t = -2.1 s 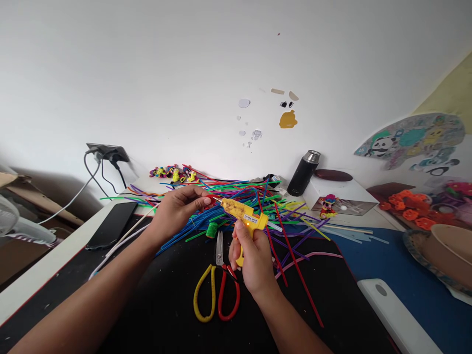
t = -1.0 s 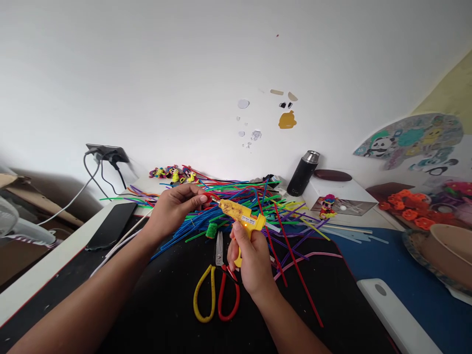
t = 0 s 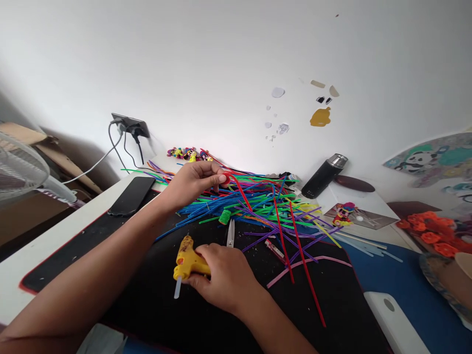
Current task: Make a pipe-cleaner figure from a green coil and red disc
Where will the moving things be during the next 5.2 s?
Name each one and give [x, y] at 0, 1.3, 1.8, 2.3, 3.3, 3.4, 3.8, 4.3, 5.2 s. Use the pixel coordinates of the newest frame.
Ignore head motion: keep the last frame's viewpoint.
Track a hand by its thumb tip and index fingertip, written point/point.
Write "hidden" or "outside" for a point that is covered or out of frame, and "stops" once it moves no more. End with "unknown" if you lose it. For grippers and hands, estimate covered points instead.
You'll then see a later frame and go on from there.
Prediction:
red pipe-cleaner disc with tail: [226, 178] [242, 213] [241, 210] [248, 210] [253, 209] [253, 209] [251, 212] [241, 218] [236, 222]
left hand: [232, 178]/[224, 183] [248, 214]/[238, 217] [246, 209]/[237, 211] [253, 208]/[243, 211] [258, 208]/[247, 210] [257, 208]/[247, 211] [256, 215]/[243, 217] [239, 216]/[239, 214] [236, 225]/[232, 225]
right hand: [182, 281]/[197, 261] [245, 215]/[240, 221] [246, 215]/[240, 221] [248, 213]/[242, 219] [251, 209]/[246, 219] [251, 210]/[247, 220] [251, 214]/[249, 226] [242, 219]/[241, 231] [236, 222]/[235, 233]

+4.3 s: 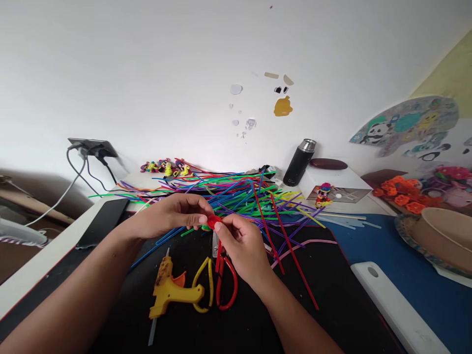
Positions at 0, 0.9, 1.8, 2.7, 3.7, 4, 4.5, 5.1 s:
red pipe-cleaner disc with tail: [214, 222] [210, 228] [221, 214] [226, 211] [225, 213] [223, 214] stops
left hand: [209, 221]/[212, 219] [209, 231]/[207, 232] [222, 215]/[215, 217] [227, 212]/[221, 215] [226, 214]/[222, 216] [225, 217]/[220, 219] stops
right hand: [214, 223]/[217, 236] [209, 228]/[211, 240] [218, 218]/[217, 229] [225, 214]/[223, 226] [223, 215]/[223, 224] [222, 217]/[222, 225] stops

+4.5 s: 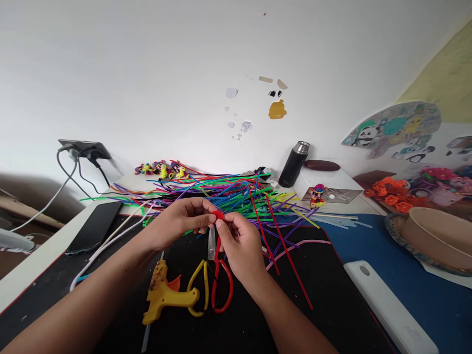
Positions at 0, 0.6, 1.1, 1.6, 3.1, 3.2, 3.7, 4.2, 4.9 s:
left hand: [221, 218]/[216, 219] [219, 219]/[214, 220] [220, 216]/[213, 217] [222, 215]/[214, 215] [216, 226]/[212, 227] [216, 226]/[211, 228] [216, 222]/[209, 223] [218, 214]/[211, 216] [219, 212]/[212, 213]
right hand: [217, 219]/[217, 228] [216, 220]/[216, 230] [217, 218]/[217, 226] [217, 219]/[216, 228] [212, 224]/[215, 239] [211, 225]/[215, 239] [211, 224]/[209, 235] stops

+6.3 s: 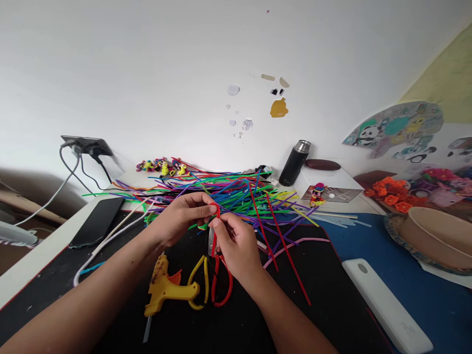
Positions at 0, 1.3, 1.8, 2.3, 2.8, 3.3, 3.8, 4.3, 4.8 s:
green pipe-cleaner coil: [203, 225] [203, 225] [203, 225] [203, 225] [203, 225] [203, 225] [203, 225] [204, 219] [206, 203]
left hand: [220, 208]/[213, 209] [223, 212]/[218, 212] [223, 210]/[219, 214] [218, 203]/[214, 212] [219, 213]/[217, 214] [221, 214]/[218, 214] [208, 210]/[199, 215] [208, 221]/[201, 220] [210, 208]/[207, 204]
right hand: [213, 219]/[211, 231] [219, 211]/[219, 221] [220, 212]/[217, 222] [217, 214]/[213, 223] [217, 214]/[214, 224] [215, 215]/[214, 223] [219, 211]/[219, 220] stops

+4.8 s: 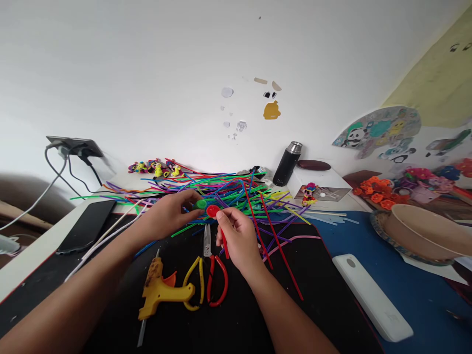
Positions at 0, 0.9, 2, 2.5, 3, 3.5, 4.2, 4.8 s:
green pipe-cleaner coil: [201, 205] [206, 210] [210, 212] [208, 211] [211, 212] [212, 213] [207, 212] hidden
left hand: [205, 210]/[202, 205] [211, 217]/[216, 206] [219, 212]/[220, 214] [215, 205]/[213, 211] [214, 204]/[212, 208] [212, 203]/[212, 208] [211, 202]/[209, 210] [214, 208]/[213, 214]
right hand: [215, 209]/[216, 221] [217, 208]/[217, 221] [212, 213]/[214, 226] [210, 215]/[209, 226] [211, 214]/[210, 226] [214, 211]/[213, 224] [209, 215]/[208, 228] [217, 207]/[215, 220]

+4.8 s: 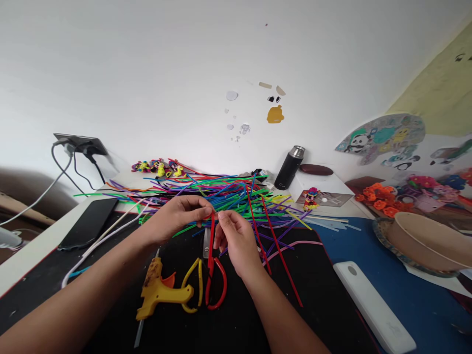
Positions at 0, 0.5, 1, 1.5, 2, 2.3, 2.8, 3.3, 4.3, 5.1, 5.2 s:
yellow hot glue gun: [158, 292] [158, 292] [158, 292] [158, 292] [158, 292] [158, 292] [158, 292] [159, 292] [215, 207] [230, 210] [228, 212]
red pipe-cleaner disc with tail: [212, 214] [213, 215] [212, 213] [220, 209] [199, 228] [187, 231] stops
green pipe-cleaner coil: hidden hidden hidden [193, 191] [160, 169] [148, 163] [132, 158] [148, 169] [175, 181] [198, 196] [198, 196]
left hand: [216, 210]/[214, 216] [217, 210]/[214, 215] [215, 216]/[216, 219] [200, 198]/[198, 196] [170, 174]/[169, 178] [157, 170]/[160, 169] [139, 165]/[146, 165] [156, 175]/[164, 173] [184, 188]/[181, 186] [205, 202]/[201, 194] [205, 202]/[201, 194]
right hand: [219, 209]/[216, 222] [213, 212]/[215, 224] [210, 215]/[213, 225] [219, 210]/[220, 222] [196, 229]/[201, 238] [185, 233]/[191, 241] [183, 229]/[187, 232] [159, 316]/[172, 274] [212, 212]/[206, 220] [222, 211]/[217, 231] [221, 213]/[216, 234]

